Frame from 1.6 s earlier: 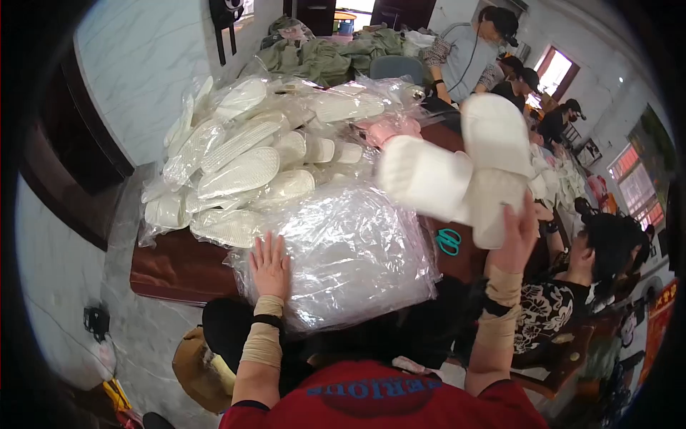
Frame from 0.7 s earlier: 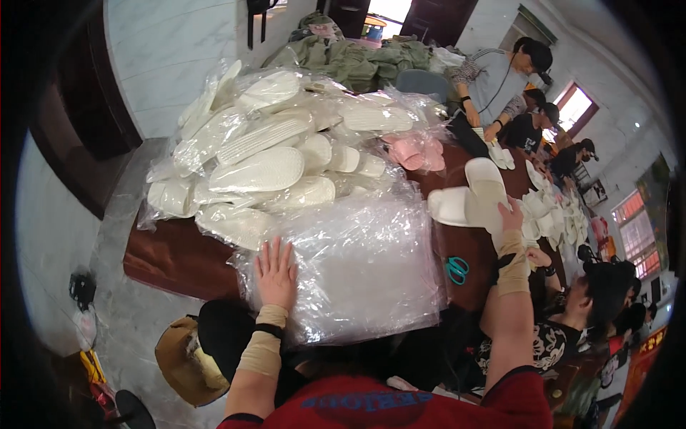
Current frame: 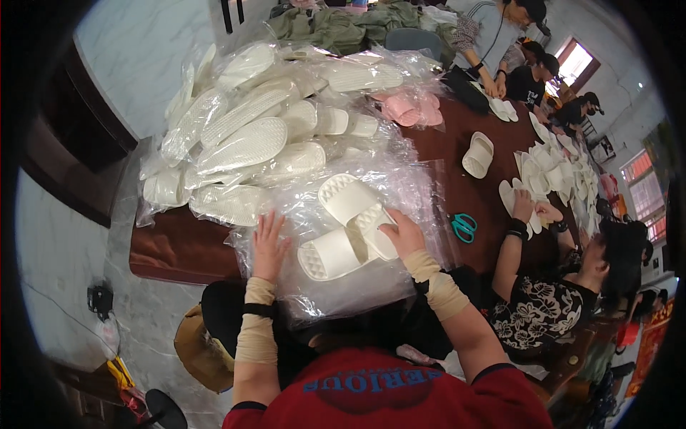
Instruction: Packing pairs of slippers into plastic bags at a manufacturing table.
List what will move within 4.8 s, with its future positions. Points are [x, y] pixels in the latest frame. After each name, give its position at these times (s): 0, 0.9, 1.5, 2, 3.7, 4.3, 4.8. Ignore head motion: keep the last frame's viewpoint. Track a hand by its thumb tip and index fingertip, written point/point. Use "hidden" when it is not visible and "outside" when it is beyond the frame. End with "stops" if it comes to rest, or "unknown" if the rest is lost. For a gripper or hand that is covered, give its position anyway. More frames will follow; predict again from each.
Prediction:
white slipper: [338, 253] [337, 253] [347, 253] [355, 247] [338, 253] [378, 306] hidden
teal scissors: [462, 226] [453, 224] [418, 237] [403, 241] [456, 223] stops
left hand: [285, 240]/[283, 218] [359, 248]/[361, 230] [355, 247]/[347, 236] [352, 233]/[351, 229] [163, 336]/[156, 332] [318, 230]/[321, 207] [314, 234]/[318, 215]
right hand: [382, 229]/[388, 212] [459, 221]/[462, 213] [409, 248]/[409, 222] [392, 255]/[402, 224] [361, 244]/[361, 235] [386, 288]/[383, 288] [362, 262]/[365, 253]

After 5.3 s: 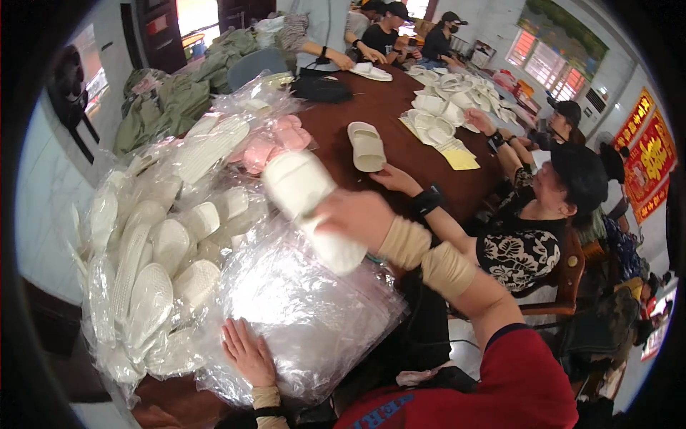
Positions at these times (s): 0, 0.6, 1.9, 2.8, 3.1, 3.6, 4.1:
white slipper: [311, 206] [295, 166] [295, 166] [295, 166] [295, 166] [295, 166] hidden
white slipper: hidden hidden [299, 298] [285, 291] [272, 285] [260, 299] [265, 303]
white slipper: hidden hidden [335, 334] [327, 335] [321, 328] [313, 337] [310, 332]
clear plastic bag: hidden hidden [319, 325] [306, 327] [298, 325] [294, 338] [291, 332]
left hand: [260, 338]/[238, 321] [265, 336]/[246, 318] [265, 338]/[251, 323] [260, 335]/[241, 322] [233, 345]/[217, 330] [201, 358]/[199, 339] [248, 349]/[221, 335]
right hand: [326, 232]/[319, 224] [181, 297]/[159, 297] [373, 294]/[373, 280] [333, 304]/[322, 279] [326, 281]/[327, 268] [309, 285]/[315, 273] [307, 285]/[312, 273]

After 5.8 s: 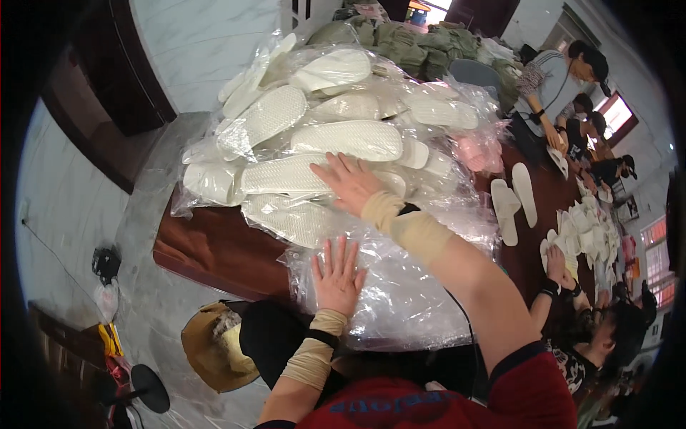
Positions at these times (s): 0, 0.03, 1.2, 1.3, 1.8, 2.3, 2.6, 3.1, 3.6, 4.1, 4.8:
white slipper: [292, 176] [293, 175] [450, 255] [450, 255] [450, 255] [450, 255] [450, 255] [450, 255] [450, 255] [450, 255] [423, 252]
white slipper: [292, 220] [292, 220] [292, 220] [292, 220] [292, 220] [292, 220] [292, 220] [292, 220] [292, 220] [292, 220] [420, 296]
clear plastic bag: [293, 198] [294, 198] [454, 277] [458, 279] [457, 280] [468, 279] [463, 277] [482, 279] [471, 279] [466, 279] [432, 274]
left hand: [363, 271]/[354, 244] [365, 271]/[356, 243] [355, 267]/[350, 241] stops
right hand: [338, 184]/[324, 167] [335, 181]/[322, 164] [509, 280]/[507, 273] [525, 274]/[524, 269] [491, 286]/[494, 278] [526, 266]/[526, 262] [522, 258]/[529, 257] [545, 263]/[539, 269] [528, 267]/[520, 259] [510, 276]/[501, 269] [449, 280]/[431, 269]

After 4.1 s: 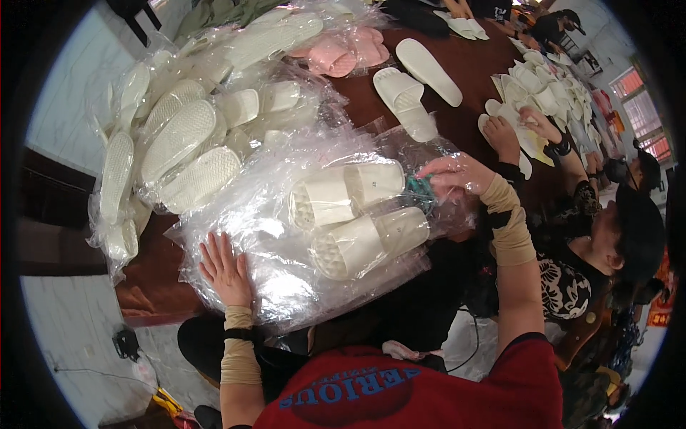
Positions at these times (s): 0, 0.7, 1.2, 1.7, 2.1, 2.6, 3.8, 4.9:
teal scissors: [418, 188] [418, 188] [418, 188] [418, 188] [418, 188] [418, 188] [402, 207] [420, 186]
white slipper: [346, 192] [306, 202] [280, 203] [303, 194] [454, 118] [286, 205] [278, 212] [278, 212]
white slipper: [369, 242] [327, 251] [303, 251] [315, 243] [463, 166] [302, 253] [304, 260] [290, 263]
clear plastic bag: [377, 209] [326, 222] [298, 227] [306, 228] [302, 228] hidden hidden hidden
left hand: [241, 255]/[223, 234] [246, 251]/[227, 231] [233, 257]/[213, 233] [248, 250]/[227, 231] [247, 249]/[224, 231] [247, 248]/[225, 230] [298, 251]/[295, 248] [188, 326]/[192, 319]
right hand: [433, 187]/[421, 180] [339, 227]/[322, 218] [296, 226]/[288, 219] [321, 220]/[309, 215] [478, 147]/[470, 130] [310, 222]/[296, 208] [395, 210]/[393, 181] [416, 184]/[426, 169]

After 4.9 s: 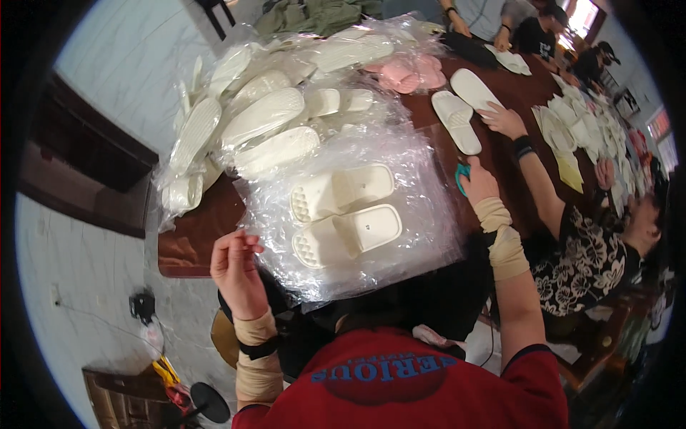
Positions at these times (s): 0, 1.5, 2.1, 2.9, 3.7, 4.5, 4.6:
pair of white slippers: [270, 134] [270, 134] [270, 134] [270, 134] [270, 134] [316, 71] [324, 70]
clear plastic bag: [270, 134] [270, 134] [270, 134] [270, 134] [270, 134] [324, 48] [325, 50]
left hand: [238, 239]/[245, 233] [313, 270]/[299, 241] [204, 340]/[194, 336] [311, 222]/[293, 199] stops
right hand: [460, 177]/[468, 165] [316, 252]/[298, 244] [339, 221]/[345, 210] [381, 208]/[377, 204] [373, 91]/[373, 88] [351, 22]/[351, 17] [333, 59]/[331, 49]

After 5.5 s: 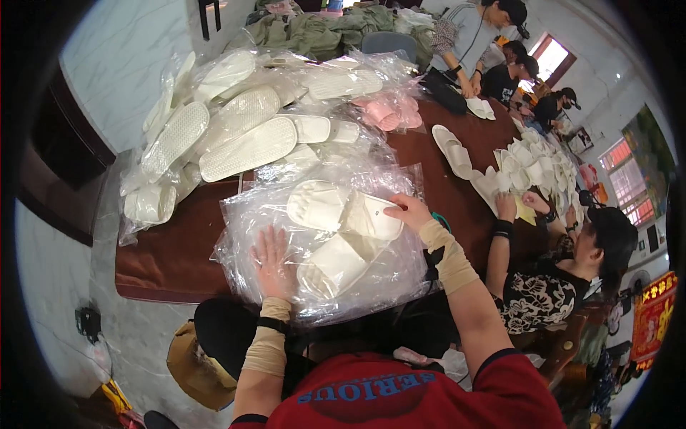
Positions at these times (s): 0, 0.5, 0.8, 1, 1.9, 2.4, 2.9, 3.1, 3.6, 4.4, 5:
pair of white slippers: [343, 236] [341, 247] [351, 242] [359, 241] [341, 243] [461, 173] [349, 235] [343, 236] [348, 232] [355, 235] [463, 143]
left hand: [291, 260]/[282, 231] [291, 258]/[281, 233] [292, 256]/[282, 229] [287, 255]/[274, 229] [284, 259]/[278, 236] [284, 258]/[271, 235] [286, 257]/[277, 231] [280, 257]/[272, 232] [357, 256]/[350, 244] [278, 250]/[273, 228] [283, 252]/[276, 230]
right hand: [389, 211]/[394, 202] [377, 233]/[375, 224] [390, 235]/[381, 221] [394, 239]/[387, 227] [378, 236]/[378, 222] [492, 192]/[498, 179] [384, 235]/[383, 223] [383, 234]/[383, 223] [379, 235]/[381, 224] [389, 224]/[392, 214] [413, 135]/[416, 126]

